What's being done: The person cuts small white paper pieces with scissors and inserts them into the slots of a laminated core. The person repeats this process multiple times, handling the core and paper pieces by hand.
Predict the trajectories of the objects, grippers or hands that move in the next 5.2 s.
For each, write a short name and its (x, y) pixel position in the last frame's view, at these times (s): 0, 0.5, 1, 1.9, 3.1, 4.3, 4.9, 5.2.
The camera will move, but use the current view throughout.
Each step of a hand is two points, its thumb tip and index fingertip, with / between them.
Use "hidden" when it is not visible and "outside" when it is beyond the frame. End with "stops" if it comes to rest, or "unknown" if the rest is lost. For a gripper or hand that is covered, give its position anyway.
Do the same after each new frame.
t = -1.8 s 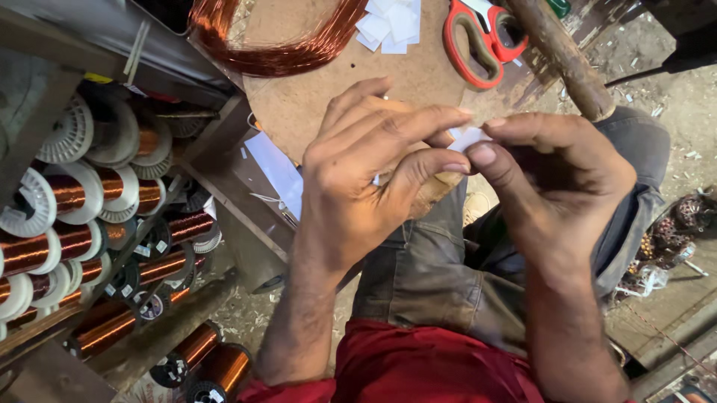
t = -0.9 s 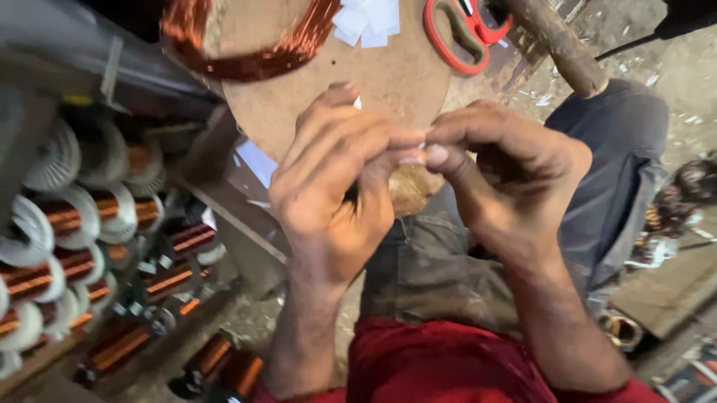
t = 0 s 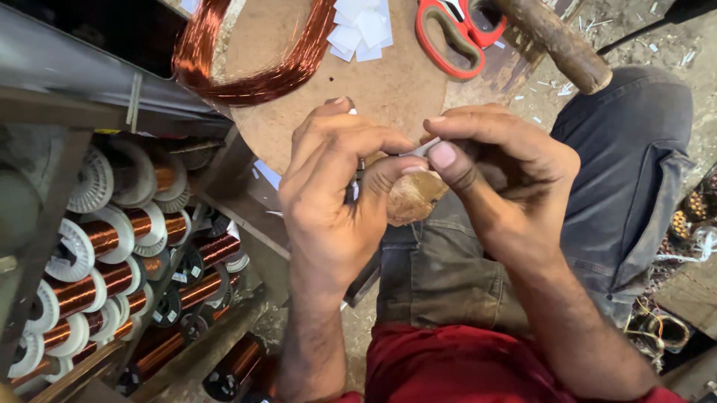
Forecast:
laminated ring core: (352, 166) (349, 146) (354, 148) (330, 142) (334, 135) hidden (325, 160) (340, 152)
small white paper piece: (419, 150) (424, 162) (413, 163) (372, 136) hidden hidden hidden hidden
small white paper piece: hidden hidden hidden hidden hidden (406, 148) (368, 145) (362, 156)
left hand: (418, 153)/(397, 137) (390, 156)/(398, 149) (376, 163)/(399, 147) (320, 169)/(308, 98) (325, 169)/(311, 89) (369, 149)/(398, 122) (330, 182)/(277, 111) (345, 191)/(313, 111)
right hand: (433, 155)/(437, 122) (449, 177)/(449, 151) (436, 170)/(430, 152) (379, 150)/(388, 134) (406, 156)/(420, 80) (422, 154)/(425, 135) (383, 161)/(381, 142) (393, 180)/(372, 157)

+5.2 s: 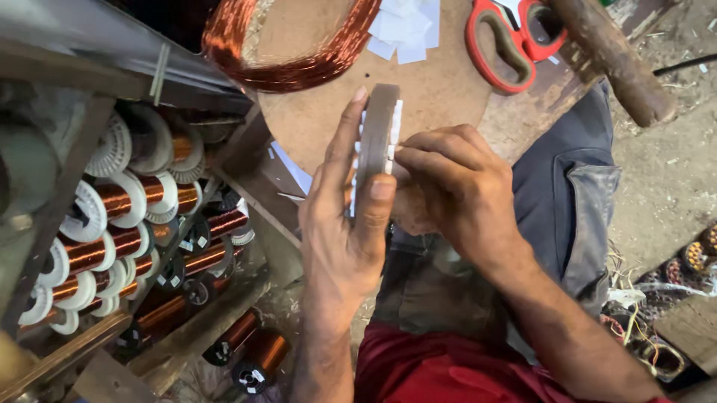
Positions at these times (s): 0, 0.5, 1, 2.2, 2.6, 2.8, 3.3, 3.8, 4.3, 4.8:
laminated ring core: (378, 146) (378, 147) (379, 169) (373, 158) (372, 154) (364, 151) (356, 169) (353, 165) (345, 166) (369, 160)
small white paper piece: hidden hidden (445, 147) (398, 149) hidden hidden hidden hidden hidden hidden
small white paper piece: hidden hidden hidden hidden hidden hidden hidden hidden (424, 159) (436, 181)
left hand: (381, 185)/(352, 101) (377, 174)/(348, 105) (407, 149)/(408, 107) (371, 195)/(344, 114) (377, 187)/(353, 102) (369, 190)/(345, 107) (356, 212)/(318, 135) (359, 163)/(355, 121) (360, 173)/(383, 148) (407, 181)/(422, 169)
right hand: (421, 178)/(404, 153) (443, 108)/(422, 48) (460, 147)/(459, 128) (411, 165)/(412, 147) (415, 168)/(427, 140) (420, 162)/(435, 138) (421, 92)/(433, 70) (403, 101)/(387, 79) (446, 155)/(453, 137) (456, 182)/(461, 169)

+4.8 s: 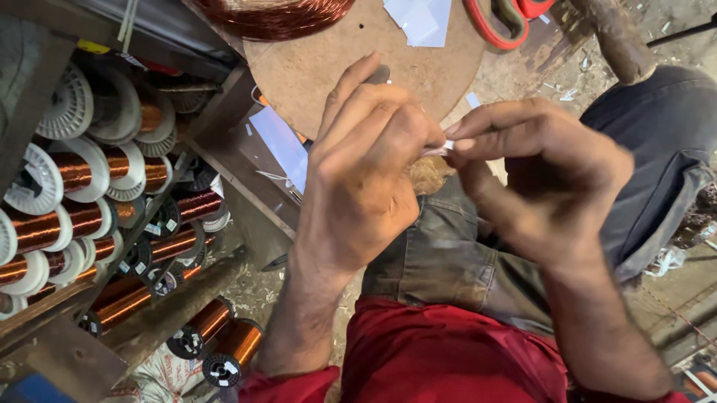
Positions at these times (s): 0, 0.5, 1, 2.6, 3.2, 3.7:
laminated ring core: (370, 121) (361, 125) (361, 126) (365, 121) (360, 98) (356, 77)
small white paper piece: (440, 149) (408, 125) hidden hidden hidden hidden
small white paper piece: hidden hidden hidden outside (445, 81) (439, 58)
left hand: (407, 149)/(430, 133) (365, 140)/(332, 77) (364, 156)/(342, 86) (377, 84)/(426, 21) (409, 86)/(435, 63) (372, 76)/(355, 24)
right hand: (459, 151)/(469, 137) (415, 135)/(423, 119) (393, 152)/(402, 135) outside (460, 84)/(462, 68) (448, 80)/(451, 52)

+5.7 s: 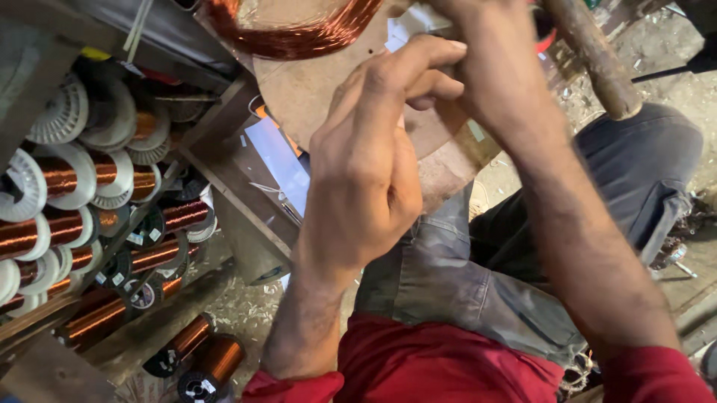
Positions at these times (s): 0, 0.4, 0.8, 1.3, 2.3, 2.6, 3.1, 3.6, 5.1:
laminated ring core: hidden hidden hidden (384, 128) (379, 129) (370, 140) (379, 158) (378, 160) hidden
red-handled scissors: (542, 28) (542, 28) (542, 28) (542, 28) (542, 28) (542, 28) (542, 28) (542, 28) (495, 177)
small white paper piece: hidden (460, 59) (463, 112) (426, 116) hidden hidden hidden hidden hidden
small white paper piece: hidden hidden hidden hidden (420, 62) (405, 52) (466, 102) (460, 126) (488, 97)
left hand: (388, 123)/(433, 61) (448, 99)/(434, 50) (438, 106)/(451, 89) (387, 128)/(350, 61) (384, 169)/(358, 84) (375, 174)/(345, 93) (410, 125)/(427, 93) (444, 138)/(438, 117) (469, 110)/(455, 82)
right hand: (444, 43)/(433, 2) (472, 50)/(482, 21) (477, 109)/(484, 90) (437, 127)/(444, 109) (425, 79)/(424, 45) (411, 66)/(402, 38) (478, 99)/(491, 67) (476, 131)/(488, 106) (515, 237)/(487, 211)

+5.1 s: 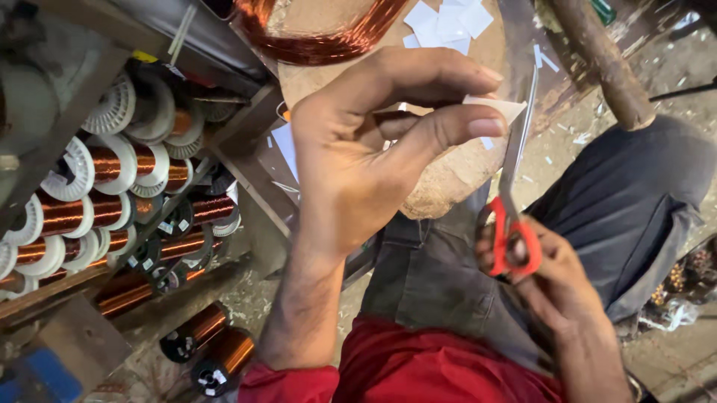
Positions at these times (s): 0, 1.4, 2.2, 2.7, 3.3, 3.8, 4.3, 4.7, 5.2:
laminated ring core: hidden hidden hidden hidden hidden (434, 148) (425, 163) (391, 147) (390, 147)
red-handled scissors: (507, 190) (493, 187) (480, 183) (488, 196) (536, 129) (532, 86) stops
small white paper piece: (495, 109) (463, 81) (466, 88) (462, 85) (508, 117) (531, 132) (517, 146) (512, 146) (496, 155)
left hand: (477, 119)/(465, 93) (463, 106)/(450, 77) (462, 109)/(450, 69) (465, 108)/(452, 82) (468, 119)/(467, 86) (487, 128)/(510, 114) (462, 135)/(502, 120) (457, 152)/(505, 115) (474, 144)/(491, 122)
right hand: (525, 252)/(499, 225) (456, 282)/(465, 239) (441, 287)/(447, 212) (449, 289)/(452, 237) (513, 182)/(528, 146) (543, 136)/(566, 116) (518, 152)/(532, 137) (534, 164)/(543, 144) (497, 167)/(524, 139)

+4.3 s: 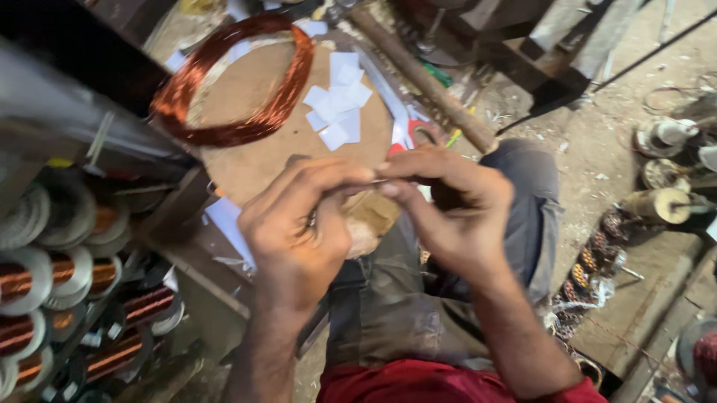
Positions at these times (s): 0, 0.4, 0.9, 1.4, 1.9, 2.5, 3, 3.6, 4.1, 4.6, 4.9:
laminated ring core: (314, 213) (283, 207) (284, 207) (286, 206) (293, 202) (288, 208) (286, 219) (283, 224) (287, 191) (305, 202) (306, 203)
small white paper piece: (381, 181) (377, 182) (368, 192) (316, 201) hidden hidden hidden hidden hidden hidden hidden
left hand: (338, 184)/(358, 167) (340, 197)/(358, 163) (351, 187)/(352, 170) (296, 215)/(256, 155) (304, 223)/(280, 161) (298, 228)/(271, 170) (288, 251)/(257, 197) (294, 266)/(264, 208) (303, 236)/(265, 185) (297, 209)/(293, 201) (277, 219)/(269, 211)
right hand: (388, 184)/(391, 172) (401, 191)/(398, 175) (377, 200)/(383, 175) (327, 211)/(328, 195) (332, 214)/(336, 188) (341, 222)/(352, 192) (325, 245)/(332, 209) (328, 250)/(336, 213) (332, 234)/(334, 185) (315, 271)/(352, 216) (325, 268)/(361, 210)

